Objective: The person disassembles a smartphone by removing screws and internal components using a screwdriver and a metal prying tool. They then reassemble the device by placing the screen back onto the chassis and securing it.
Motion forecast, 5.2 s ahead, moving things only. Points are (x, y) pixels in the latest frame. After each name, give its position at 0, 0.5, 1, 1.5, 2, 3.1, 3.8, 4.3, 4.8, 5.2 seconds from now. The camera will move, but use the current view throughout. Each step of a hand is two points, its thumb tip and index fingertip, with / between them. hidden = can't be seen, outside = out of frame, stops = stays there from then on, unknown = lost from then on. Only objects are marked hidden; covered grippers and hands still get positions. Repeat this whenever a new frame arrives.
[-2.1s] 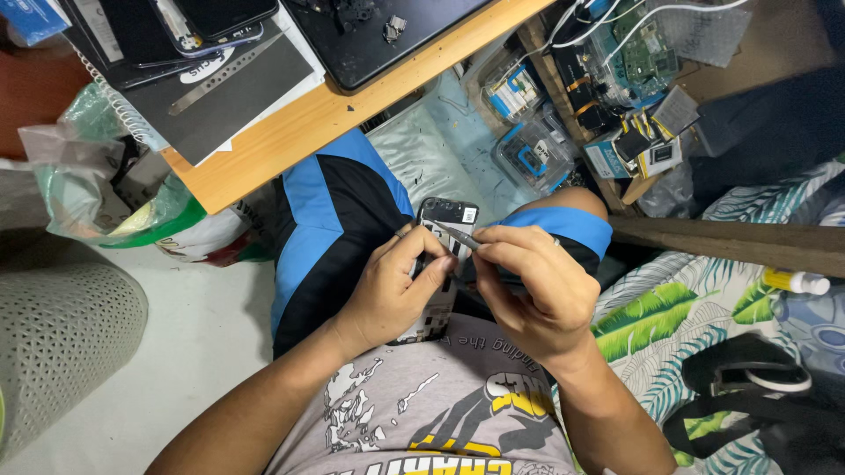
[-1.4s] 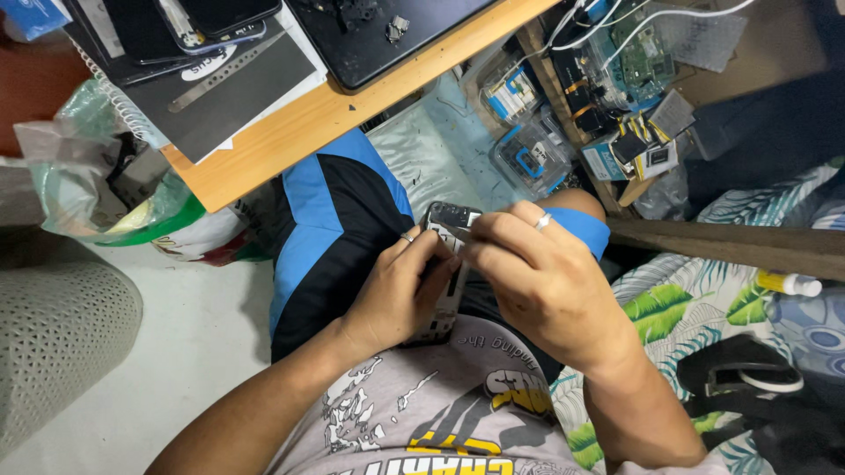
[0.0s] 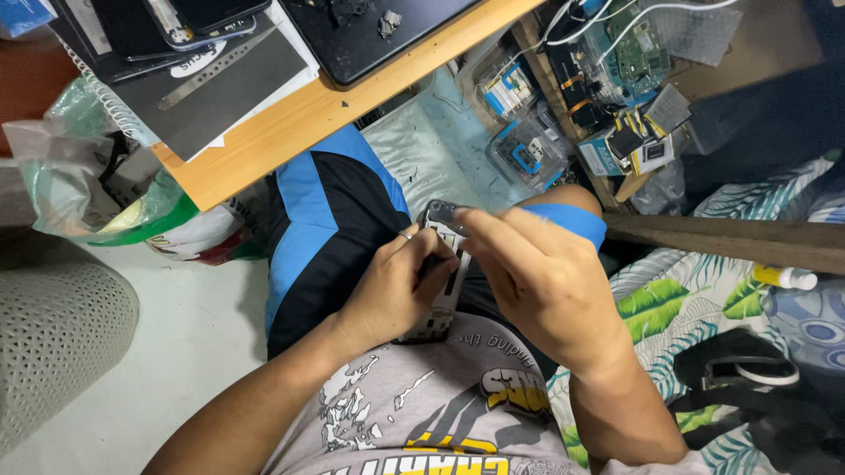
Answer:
precision screwdriver with red cap: (475, 237) (477, 236) (539, 247) (527, 256) (533, 246) (505, 238) (501, 240) (499, 241) (527, 255) (521, 256)
right hand: (473, 248)/(460, 212) (475, 249)/(468, 223) (530, 250)/(536, 240) (523, 260)/(528, 253) (530, 251)/(539, 241) (489, 264)/(494, 225) (483, 250)/(475, 221) (481, 249)/(480, 225) (526, 260)/(534, 253) (517, 259)/(523, 254)

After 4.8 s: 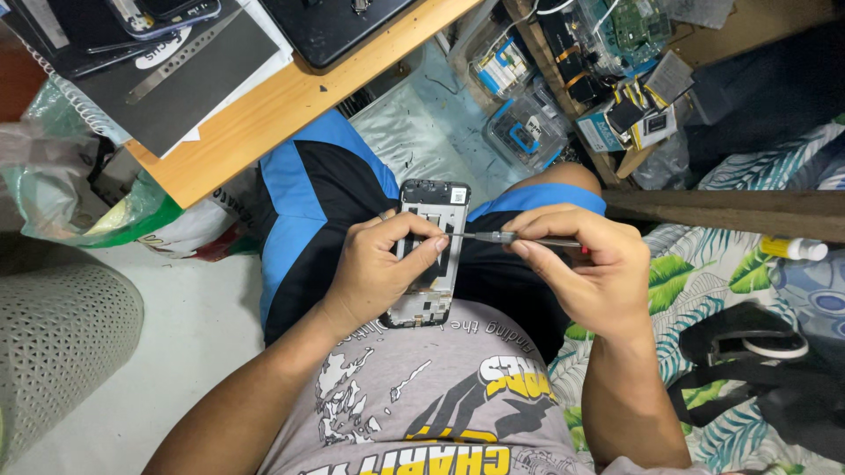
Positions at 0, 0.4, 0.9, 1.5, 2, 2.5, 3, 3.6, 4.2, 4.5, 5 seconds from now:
precision screwdriver with red cap: (520, 239) (514, 240) (512, 234) (495, 232) (488, 230) (488, 232) (487, 231) (512, 239) (510, 226) (524, 211) (495, 228)
right hand: (520, 244)/(528, 236) (510, 244)/(516, 238) (503, 236)/(512, 226) (483, 236)/(486, 218) (483, 250)/(479, 220) (478, 250)/(481, 218) (478, 247)/(472, 222) (510, 244)/(521, 233) (513, 237)/(515, 228) (517, 216)/(526, 205) (485, 228)/(496, 223)

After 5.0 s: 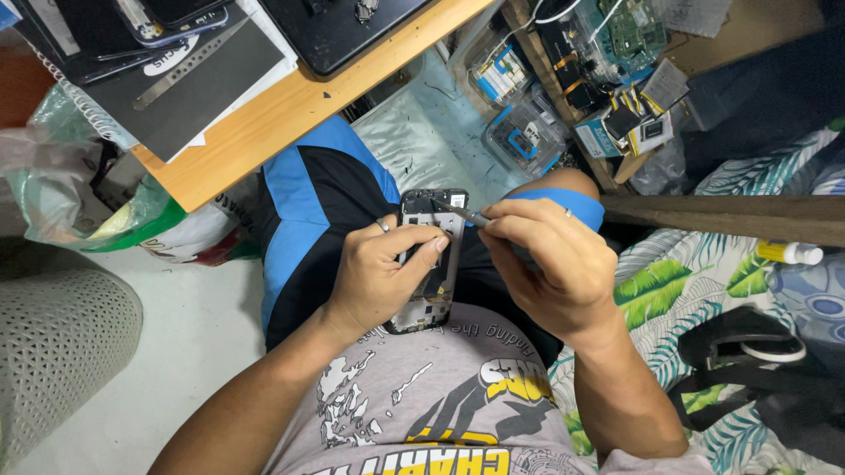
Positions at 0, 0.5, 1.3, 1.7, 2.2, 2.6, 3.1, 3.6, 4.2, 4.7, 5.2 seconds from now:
precision screwdriver with red cap: (496, 228) hidden hidden (495, 229) (515, 220) (509, 223) (504, 223) (509, 220) (507, 222) (513, 228) (515, 248)
right hand: (486, 229)/(497, 223) (493, 256)/(473, 236) (491, 240)/(479, 213) (486, 238)/(480, 218) (510, 227)/(519, 215) (504, 232)/(506, 225) (487, 224)/(493, 209) (487, 229)/(500, 194) (502, 242)/(487, 221) (514, 235)/(516, 225) (509, 253)/(516, 245)

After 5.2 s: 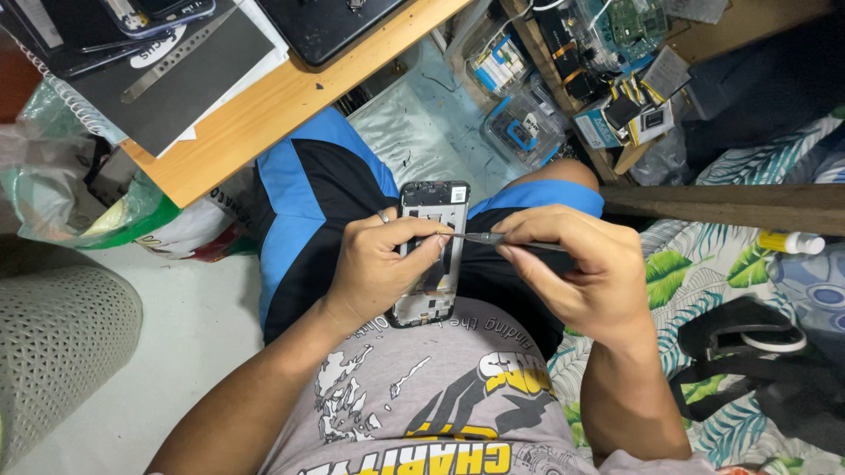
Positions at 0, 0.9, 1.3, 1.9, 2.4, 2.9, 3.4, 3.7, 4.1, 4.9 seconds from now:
precision screwdriver with red cap: (515, 241) (524, 217) (522, 217) (525, 217) (519, 213) (516, 209) (522, 213) (519, 215) (520, 218) (504, 242)
right hand: (509, 247)/(516, 238) (516, 223)/(522, 211) (516, 226)/(519, 217) (517, 223)/(523, 214) (499, 226)/(524, 193) (523, 232)/(515, 221) (515, 228)/(515, 192) (505, 226)/(506, 203) (502, 237)/(514, 204) (504, 248)/(513, 238)

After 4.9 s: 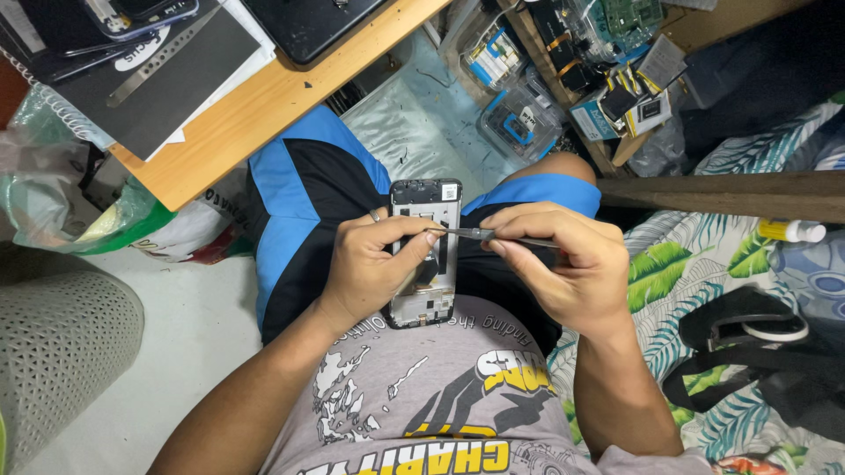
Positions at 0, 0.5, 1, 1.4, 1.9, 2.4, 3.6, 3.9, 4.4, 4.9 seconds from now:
precision screwdriver with red cap: (496, 236) (496, 240) (504, 235) (515, 223) (505, 220) hidden (498, 222) (505, 223) (522, 226) (515, 229)
right hand: (497, 243)/(505, 232) (495, 246)/(499, 235) (505, 241)/(509, 230) (512, 228)/(520, 217) (503, 243)/(487, 218) (507, 246)/(497, 234) (521, 249)/(489, 217) (497, 243)/(496, 205) (529, 236)/(532, 219) (518, 238)/(526, 230)

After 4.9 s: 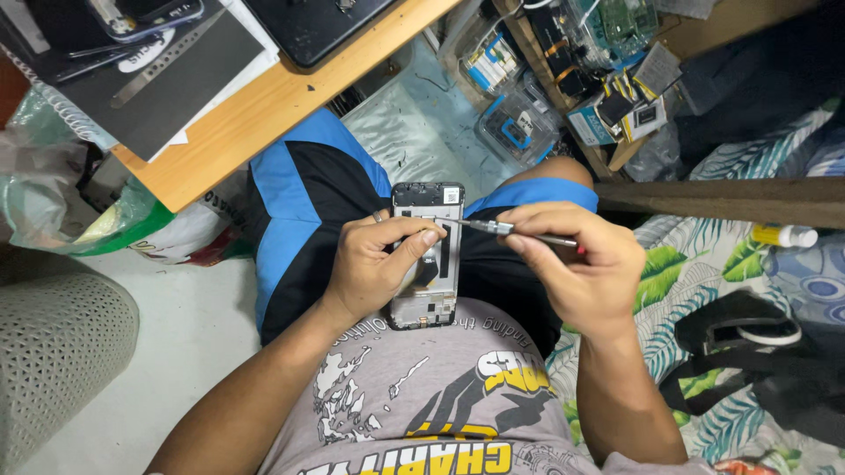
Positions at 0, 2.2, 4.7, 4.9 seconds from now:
opened smartphone chassis: (425, 256) (381, 229) (426, 200) (428, 206)
precision screwdriver with red cap: (515, 231) hidden outside outside
left hand: (432, 234)/(436, 230) (381, 202)/(390, 200) outside (389, 133)/(380, 83)

